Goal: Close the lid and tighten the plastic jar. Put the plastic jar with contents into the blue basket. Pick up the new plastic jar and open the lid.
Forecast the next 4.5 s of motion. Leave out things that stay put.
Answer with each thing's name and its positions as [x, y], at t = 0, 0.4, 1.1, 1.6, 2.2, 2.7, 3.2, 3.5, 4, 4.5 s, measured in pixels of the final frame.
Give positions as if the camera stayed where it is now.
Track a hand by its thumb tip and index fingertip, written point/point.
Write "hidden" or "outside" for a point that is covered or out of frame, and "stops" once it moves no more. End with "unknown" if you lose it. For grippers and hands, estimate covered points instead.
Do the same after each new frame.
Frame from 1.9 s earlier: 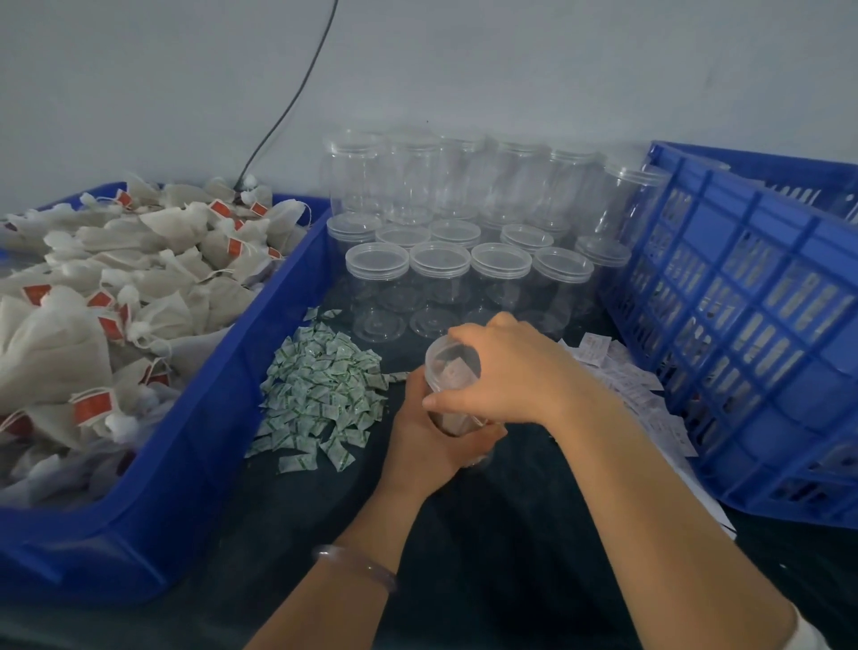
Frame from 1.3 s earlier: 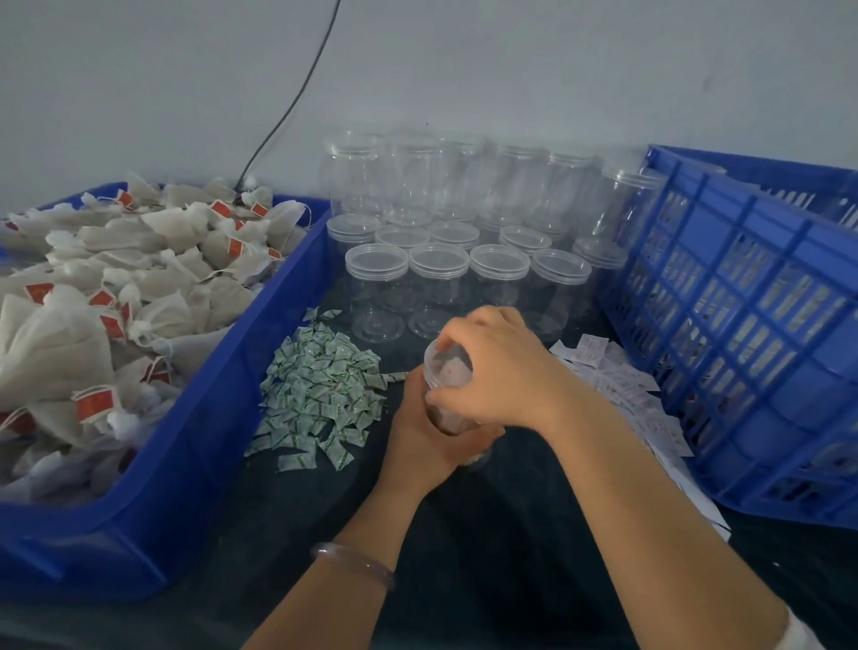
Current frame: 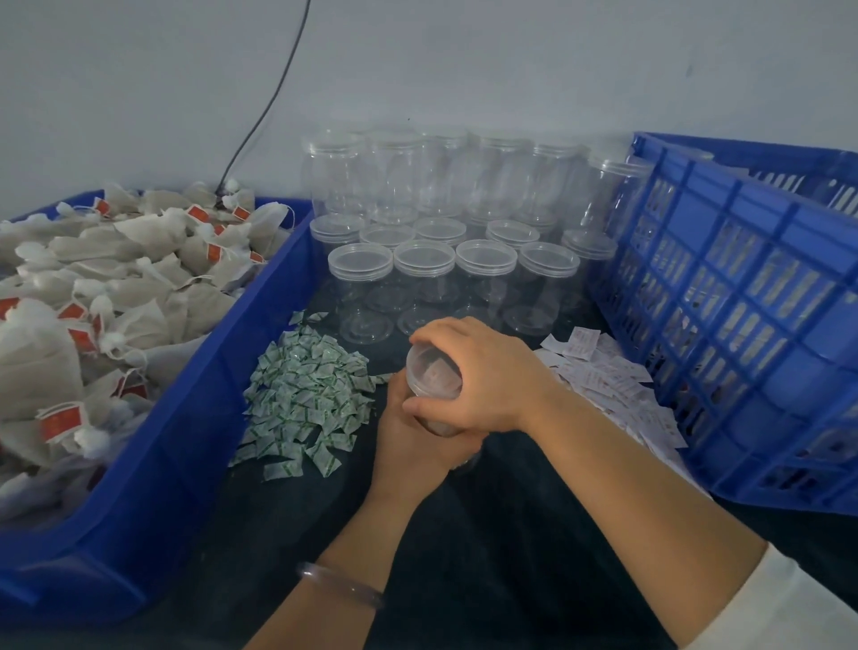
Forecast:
clear plastic jar: [448, 421] [443, 425] [438, 419] [435, 415] [437, 417] outside [828, 117] [743, 178] [728, 196] [719, 184]
clear round jar lid: [440, 370] [437, 376] [433, 372] [432, 369] [433, 369] outside [854, 39] [752, 132] [738, 164] [728, 159]
left hand: [486, 434]/[440, 370] [491, 441]/[436, 369] [476, 436]/[438, 378] [482, 430]/[443, 385] [484, 443]/[450, 385] outside [857, 112]/[799, 46] [760, 180]/[726, 132] [701, 189]/[696, 161] [683, 141]/[696, 147]
right hand: [400, 400]/[408, 330] [392, 408]/[398, 331] [383, 397]/[399, 340] [386, 380]/[402, 339] [385, 383]/[401, 336] outside [801, 38]/[805, 41] [730, 130]/[731, 132] [727, 174]/[728, 169] [731, 185]/[721, 161]

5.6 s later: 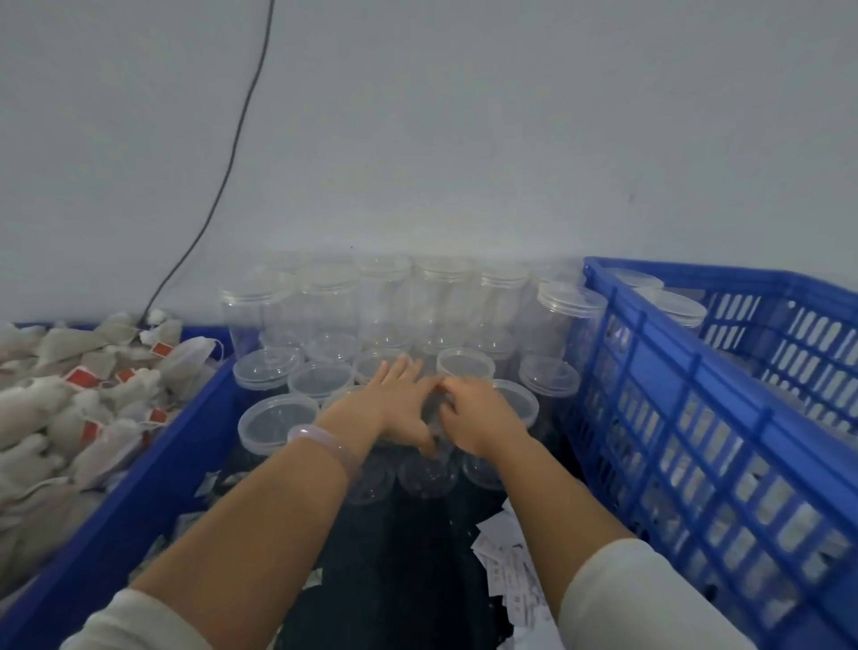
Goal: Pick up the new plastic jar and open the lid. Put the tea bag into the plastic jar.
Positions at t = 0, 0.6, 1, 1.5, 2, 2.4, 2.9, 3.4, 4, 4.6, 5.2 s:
clear plastic jar: [429, 458] [424, 532] [371, 643] [378, 634] [385, 624] [390, 617] [421, 613] [305, 642] outside outside [167, 641]
clear round jar lid: [432, 403] [413, 461] [359, 596] [365, 596] [367, 593] [345, 563] outside outside outside stops
white tea bag with red tag: hidden hidden hidden hidden hidden hidden hidden hidden [70, 486] [131, 473] outside
left hand: [433, 450]/[441, 372] [449, 546]/[443, 417] outside/[355, 518] [417, 649]/[325, 495] [429, 645]/[333, 488] [425, 583]/[328, 468] [268, 589]/[287, 580] [193, 614]/[214, 538] [103, 459]/[64, 481] [84, 454]/[89, 463] [187, 542]/[209, 537]
right hand: [443, 401]/[437, 391] [405, 566]/[428, 443] outside/[375, 565] outside/[393, 558] outside/[396, 556] outside/[391, 548] outside/[439, 551] outside/[294, 564] outside/[156, 580] outside/[169, 576] outside/[194, 559]

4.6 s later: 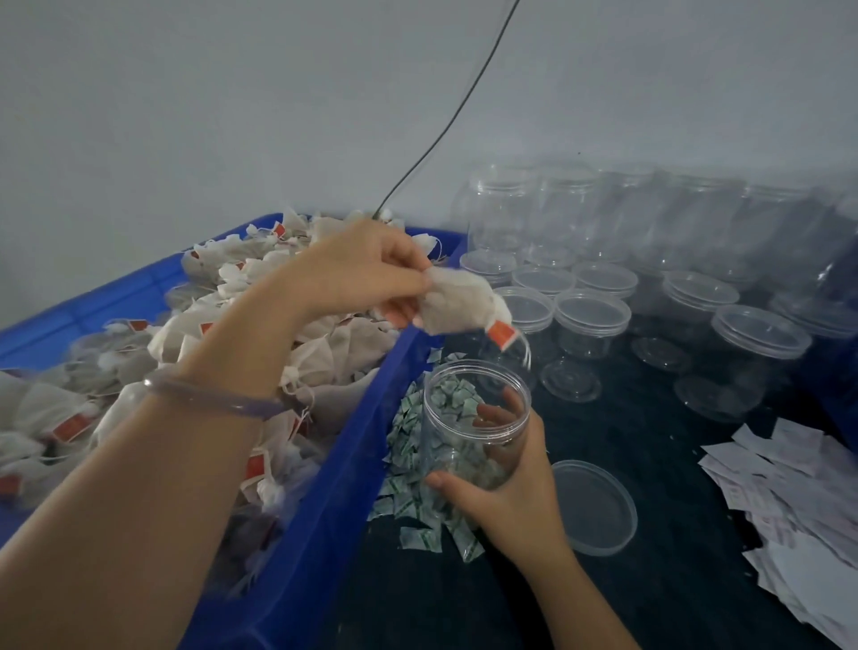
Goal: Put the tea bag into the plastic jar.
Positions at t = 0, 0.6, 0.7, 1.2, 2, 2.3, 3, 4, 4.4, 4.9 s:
white tea bag with red tag: [457, 303] [476, 461] [473, 461] [467, 464] [468, 463] [466, 465] [468, 464] [468, 479] [467, 478] hidden
white tea bag with red tag: hidden hidden hidden [367, 343] [367, 343] [369, 349] [463, 331] [464, 467] [464, 466] [459, 473]
white tea bag with red tag: hidden hidden hidden hidden hidden hidden hidden [359, 336] [413, 305] [477, 424]
left hand: [426, 281]/[432, 288] [485, 371]/[496, 374] [451, 305]/[463, 309] [345, 342]/[332, 320] [355, 274]/[358, 270] [380, 329]/[393, 314] [444, 301]/[444, 291] [369, 331]/[362, 319] [420, 297]/[416, 275] [484, 426]/[502, 413]
right hand: [418, 493]/[491, 385] [424, 490]/[489, 386] [420, 491]/[490, 388] [416, 495]/[487, 387] [414, 494]/[488, 387] [413, 495]/[486, 387] [413, 491]/[486, 386] [413, 498]/[485, 390] [416, 497]/[487, 389] [413, 496]/[476, 397]

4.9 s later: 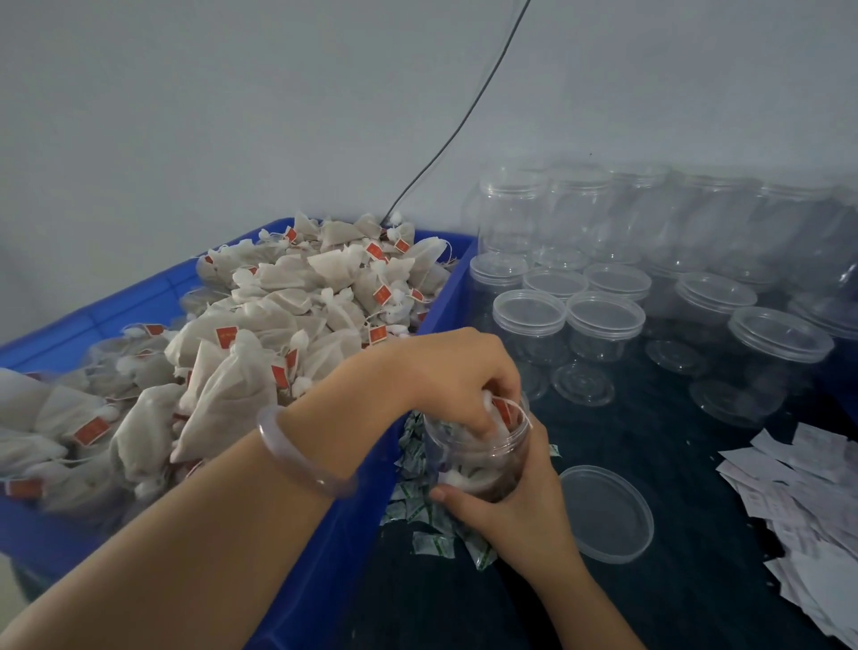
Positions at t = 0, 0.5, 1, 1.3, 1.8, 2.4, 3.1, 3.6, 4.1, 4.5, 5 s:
white tea bag with red tag: [489, 429] [481, 424] [482, 425] [481, 424] [481, 423] [499, 469] [495, 458] stops
white tea bag with red tag: hidden hidden hidden [295, 304] [398, 278] [468, 463] [458, 475] stops
white tea bag with red tag: hidden [344, 313] [344, 313] [344, 313] [344, 313] [344, 313] [344, 313] [356, 313] [448, 342] [449, 371] [449, 386]
left hand: [497, 431]/[515, 418] [317, 313]/[322, 300] [305, 311]/[290, 298] [290, 301]/[268, 285] [413, 255]/[419, 240] [504, 442]/[513, 441] [324, 310]/[328, 297] [374, 328]/[366, 305] [449, 317]/[449, 303] [448, 341]/[454, 324] [461, 372]/[490, 367]

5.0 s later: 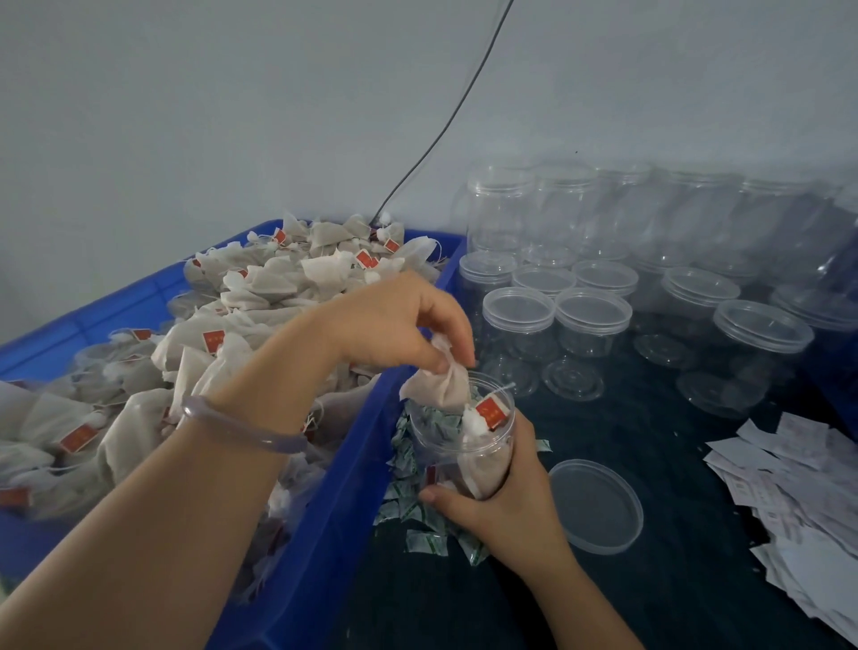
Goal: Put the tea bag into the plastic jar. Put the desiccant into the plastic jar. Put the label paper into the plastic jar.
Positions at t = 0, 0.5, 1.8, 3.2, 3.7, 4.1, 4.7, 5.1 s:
clear plastic jar: [464, 445] [483, 439] [690, 499] [679, 509] [669, 500] [672, 502] [678, 503] [669, 498]
white tea bag with red tag: [484, 456] [499, 456] [712, 528] [703, 528] [691, 521] [692, 522] [698, 525] [689, 521]
white tea bag with red tag: [438, 383] [462, 430] [659, 502] [650, 510] [638, 501] [641, 503] [648, 507] [639, 500]
small green desiccant packet: hidden hidden [587, 396] [670, 481] [659, 474] [661, 475] [669, 478] [660, 475]
white label paper with red print: hidden hidden hidden [814, 567] [847, 513] [735, 423] [836, 506] outside
left hand: [451, 370]/[479, 364] [491, 414]/[515, 416] [587, 400]/[590, 395] [750, 586]/[648, 453] [711, 567]/[651, 461] [714, 569]/[657, 466] [742, 582]/[648, 454] [714, 567]/[650, 459]
right hand: [418, 502]/[479, 397] [429, 494]/[495, 388] [624, 556]/[730, 463] [786, 584]/[771, 567] outside [767, 405]/[794, 386] outside outside

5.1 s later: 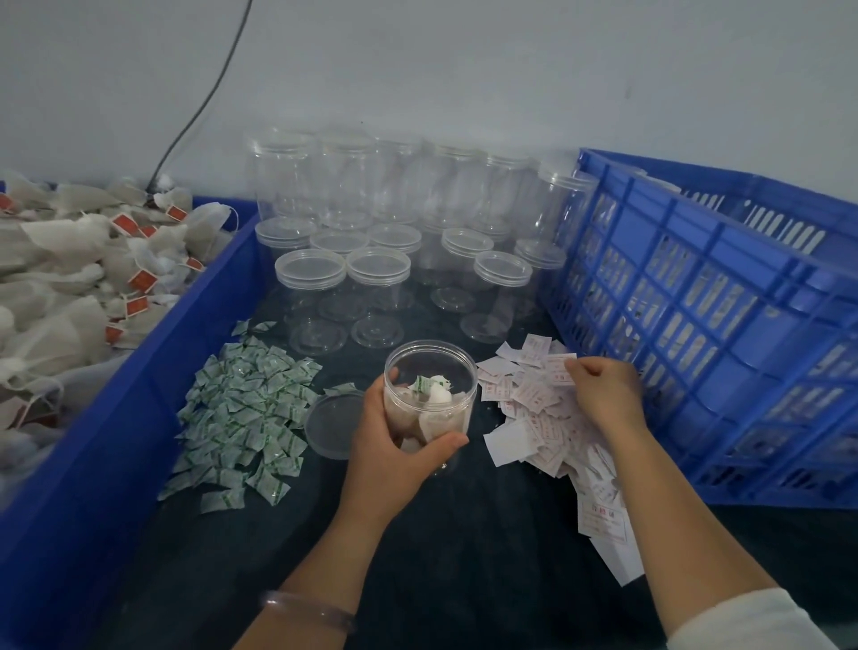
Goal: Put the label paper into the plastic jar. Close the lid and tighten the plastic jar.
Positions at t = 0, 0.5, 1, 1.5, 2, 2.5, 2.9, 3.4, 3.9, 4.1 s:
clear round jar lid: [339, 425] [339, 425] [339, 425] [339, 420] [360, 341] [415, 354] [430, 369] [435, 370] stops
white label paper with red print: [556, 371] [424, 350] [417, 390] [418, 390] [418, 389] [409, 391] [419, 390] stops
left hand: [459, 444]/[412, 375] [464, 444]/[416, 379] [468, 452]/[381, 359] [334, 434]/[352, 427] [328, 324]/[341, 309] [384, 335]/[372, 333] [408, 343]/[410, 334] [475, 401]/[417, 320] [489, 403]/[432, 316] [461, 409]/[450, 316]
right hand: [571, 358]/[564, 367] [432, 334]/[426, 335] [445, 334]/[448, 316] [404, 450]/[448, 357] [405, 440]/[447, 358] [397, 441]/[440, 360] [397, 439]/[437, 372] [395, 432]/[438, 367] stops

